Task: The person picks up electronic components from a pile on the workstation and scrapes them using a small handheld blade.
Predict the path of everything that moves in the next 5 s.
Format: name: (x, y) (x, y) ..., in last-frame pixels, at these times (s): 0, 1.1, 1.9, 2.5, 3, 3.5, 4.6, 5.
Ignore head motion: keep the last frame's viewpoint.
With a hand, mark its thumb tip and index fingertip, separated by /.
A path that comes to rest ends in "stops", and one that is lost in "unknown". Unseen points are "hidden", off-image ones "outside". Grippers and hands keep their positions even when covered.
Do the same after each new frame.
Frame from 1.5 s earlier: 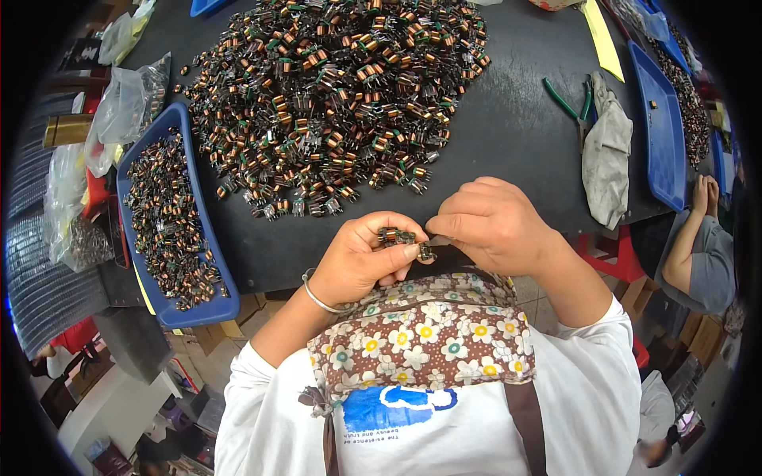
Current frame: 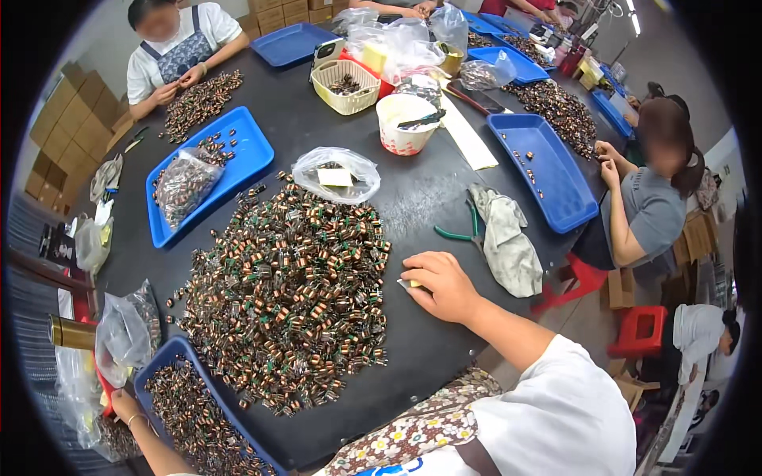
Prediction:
black plastic cover: hidden (435, 126) (558, 230) (426, 127) (511, 158) (513, 153) (433, 171) (434, 175)
left hand: (121, 388)/(121, 390) (385, 308)/(381, 260) (370, 399)/(374, 390) (367, 394)/(368, 387) (362, 393)/(365, 385) (372, 402)/(375, 394) (373, 408)/(375, 400) (378, 399)/(379, 386)
right hand: (415, 289)/(409, 278) (465, 137)/(430, 120) (524, 127)/(493, 43) (495, 139)/(445, 80) (639, 311)/(679, 214) (595, 274)/(621, 157) (445, 183)/(457, 163) (438, 257)/(433, 241)

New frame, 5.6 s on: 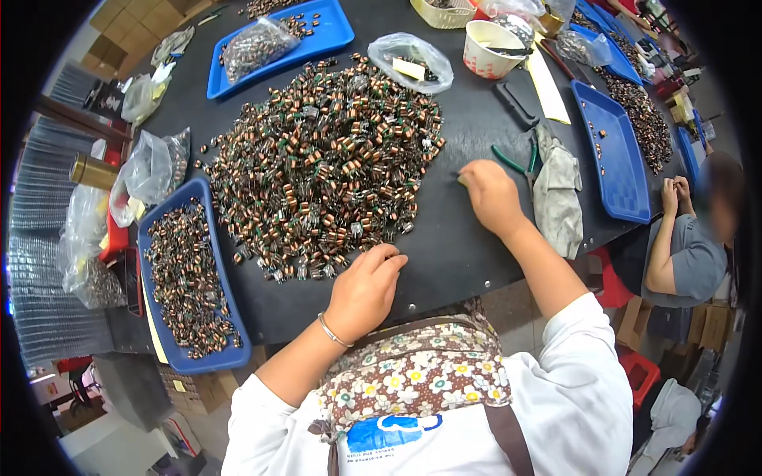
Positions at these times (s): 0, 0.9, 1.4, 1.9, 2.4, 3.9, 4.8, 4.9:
small yellow-handled blade: (462, 180) (426, 214) (421, 227) (425, 234) (435, 218) (439, 255) (420, 267) (416, 270)
handful of copper coil components: hidden hidden hidden (392, 268) (356, 267) (371, 289) (377, 283) (377, 284)
left hand: (394, 275)/(403, 258) (365, 281)/(372, 268) (369, 281)/(373, 261) (399, 273)/(410, 262) (359, 268)/(369, 258) (376, 293)/(380, 282) stops
right hand: (466, 177)/(466, 171) (415, 218)/(407, 204) (408, 228)/(405, 216) (411, 226)/(406, 207) (414, 224)/(419, 211) (408, 269)/(396, 252) (392, 275)/(386, 263) (397, 272)/(389, 264)

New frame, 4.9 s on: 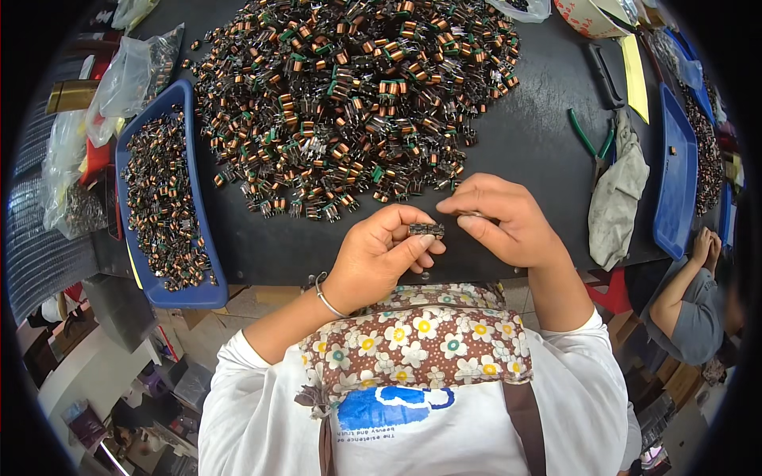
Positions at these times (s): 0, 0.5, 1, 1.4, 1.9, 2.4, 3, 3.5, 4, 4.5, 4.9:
small yellow-handled blade: (472, 214) (472, 223) (454, 234) (459, 217) (454, 237) (469, 236) (491, 230) (454, 238) (480, 196) (488, 196) (490, 195)
handful of copper coil components: (425, 231) (429, 233) (429, 238) (426, 245) (423, 241) (421, 238) (423, 235) (431, 244) (406, 258) (419, 241) (413, 241)
left hand: (425, 237)/(429, 223) (429, 241)/(434, 227) (428, 245)/(435, 233) (427, 249)/(433, 238) (425, 247)/(435, 236) (426, 243)/(437, 233) (426, 239)/(438, 228) (426, 237)/(436, 233) (411, 229)/(429, 225) (432, 249)/(435, 231) (428, 244)/(427, 231)
right hand: (462, 225)/(454, 209) (464, 230)/(456, 215) (467, 236)/(464, 225) (464, 224)/(465, 215) (454, 239)/(452, 232) (450, 244)/(449, 224) (461, 241)/(472, 218) (458, 241)/(451, 231) (471, 199)/(477, 185) (463, 196)/(469, 184) (480, 195)/(481, 183)

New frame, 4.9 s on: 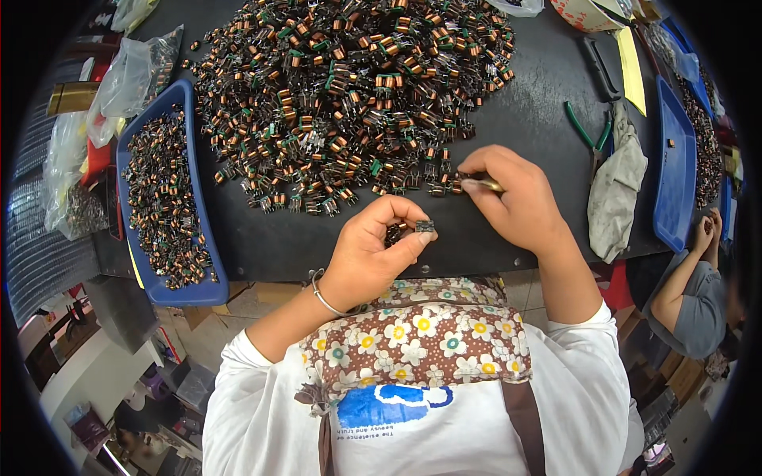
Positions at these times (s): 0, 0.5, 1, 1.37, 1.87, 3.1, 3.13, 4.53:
small yellow-handled blade: (486, 184) (468, 231) (482, 204) (476, 210) (453, 244) (473, 187) (473, 186) (459, 255)
handful of copper coil components: (410, 231) (415, 233) (413, 232) (412, 232) (414, 243) (411, 228) (411, 228) (418, 255)
left hand: (424, 234)/(424, 221) (446, 238)/(438, 219) (430, 240)/(429, 219) (428, 240)/(426, 223) (432, 254)/(434, 237) (426, 230)/(427, 222) (426, 231)/(427, 222) (433, 265)/(437, 252)
right hand: (476, 185)/(477, 172) (436, 236)/(456, 225) (468, 207)/(469, 192) (467, 217)/(465, 202) (464, 245)/(458, 240) (461, 188)/(462, 171) (463, 186)/(464, 169) (464, 257)/(460, 249)

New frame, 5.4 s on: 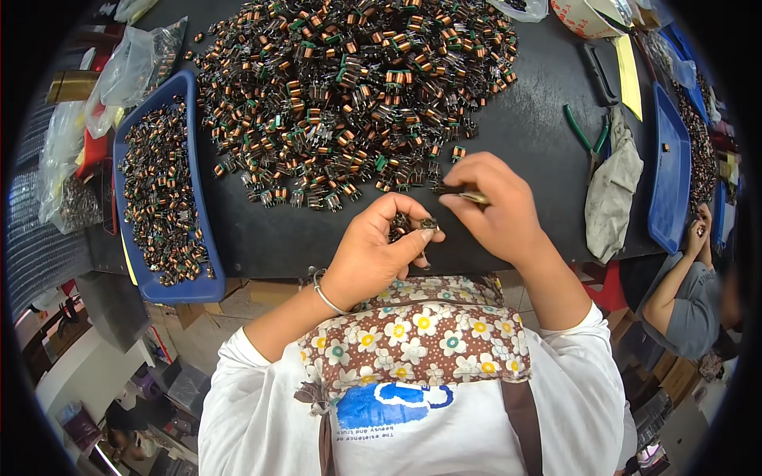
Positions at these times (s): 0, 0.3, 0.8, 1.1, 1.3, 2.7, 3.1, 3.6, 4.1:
small yellow-handled blade: (473, 198) (471, 206) (470, 205) (454, 229) (453, 237) (449, 235) (472, 203) (457, 228) (461, 192)
handful of copper coil components: (410, 226) (405, 226) (408, 226) (413, 231) (412, 233) (411, 230) (397, 244) (402, 229) (393, 220)
copper coil component: (442, 189) (444, 198) (447, 200) (450, 193) (450, 193) (450, 193) (450, 196) (427, 225) (411, 214)
left hand: (429, 231)/(425, 217) (424, 231)/(420, 218) (427, 234)/(423, 217) (429, 238)/(430, 223) (427, 239)/(428, 225) (418, 228)/(426, 220) (405, 225)/(414, 227) (420, 232)/(425, 222) (410, 224)/(412, 209)
right hand: (453, 199)/(457, 187) (453, 205)/(449, 185) (460, 217)/(458, 201) (461, 231)/(452, 224) (460, 238)/(453, 232) (452, 239)/(451, 231) (460, 217)/(460, 205) (435, 232)/(443, 211) (447, 193)/(440, 175)

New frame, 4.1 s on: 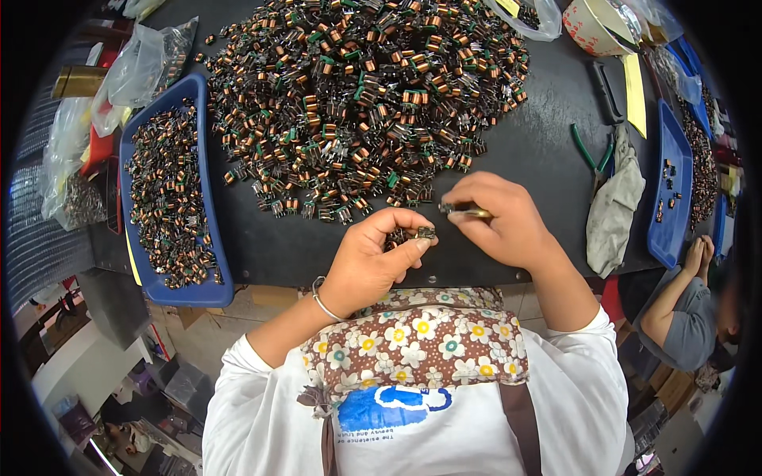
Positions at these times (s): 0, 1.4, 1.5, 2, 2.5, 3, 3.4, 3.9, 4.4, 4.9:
small yellow-handled blade: (474, 213) (464, 246) (460, 249) (481, 169) (486, 221) (476, 224) (469, 196) (463, 237) (464, 206) (472, 225)
handful of copper coil components: (407, 238) (403, 246) (411, 243) (409, 229) (408, 258) (407, 254) (409, 243) (405, 242) (406, 239) (397, 265)
left hand: (424, 242)/(426, 228) (425, 249)/(428, 245) (427, 251)/(431, 239) (425, 234)/(431, 221) (422, 244)/(430, 250) (433, 244)/(438, 229) (426, 245)/(427, 236) (428, 247)/(428, 233) (422, 245)/(421, 232) (408, 247)/(419, 243)
right hand: (460, 213)/(454, 195) (449, 245)/(448, 230) (450, 241)/(448, 224) (474, 173)/(473, 146) (466, 223)/(458, 209) (450, 241)/(450, 228) (464, 200)/(464, 182) (445, 242)/(436, 228) (455, 205)/(448, 181) (447, 232)/(443, 218)

